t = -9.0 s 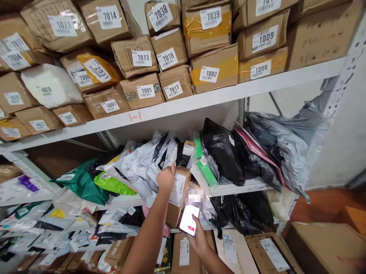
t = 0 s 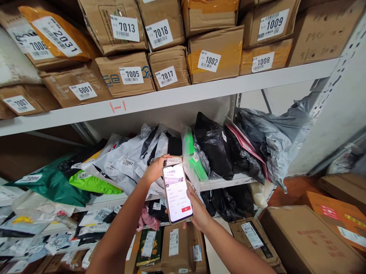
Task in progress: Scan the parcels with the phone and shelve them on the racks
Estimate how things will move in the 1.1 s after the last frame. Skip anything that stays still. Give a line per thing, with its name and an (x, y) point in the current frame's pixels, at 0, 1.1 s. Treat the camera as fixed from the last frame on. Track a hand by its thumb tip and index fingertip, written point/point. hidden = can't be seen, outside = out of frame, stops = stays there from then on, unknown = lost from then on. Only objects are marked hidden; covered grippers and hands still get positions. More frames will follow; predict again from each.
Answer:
right hand: (185, 189)/(180, 179) (176, 215)/(180, 182)

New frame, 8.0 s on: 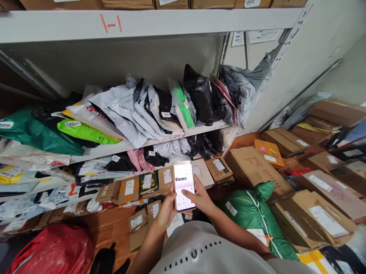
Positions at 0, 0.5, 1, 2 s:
smartphone: (184, 186) (176, 191) (180, 191) (249, 130)
left hand: (178, 192)/(178, 177) (169, 216)/(169, 180) (171, 213)/(173, 180) (225, 114)/(226, 109)
right hand: (184, 192)/(184, 178) (184, 198)/(176, 180) (183, 203)/(181, 182) (260, 127)/(248, 128)

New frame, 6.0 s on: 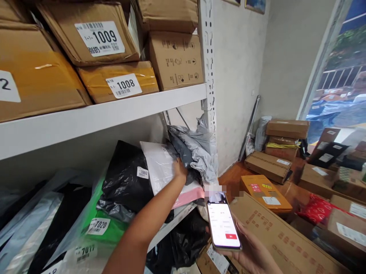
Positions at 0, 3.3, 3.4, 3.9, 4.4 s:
smartphone: (222, 221) (230, 191) (225, 195) (220, 203) (183, 164)
pink and white mailer: hidden (167, 167) (163, 168) (157, 172) (157, 172)
right hand: (237, 221)/(221, 206) (239, 197)/(224, 186) (237, 200)/(221, 191) (227, 208)/(213, 198) (182, 170)/(180, 161)

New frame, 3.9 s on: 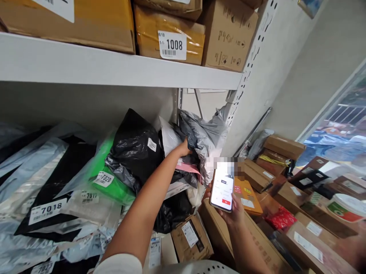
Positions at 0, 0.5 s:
smartphone: (222, 187) (196, 146)
right hand: (230, 192)/(215, 182) (195, 151)/(192, 143)

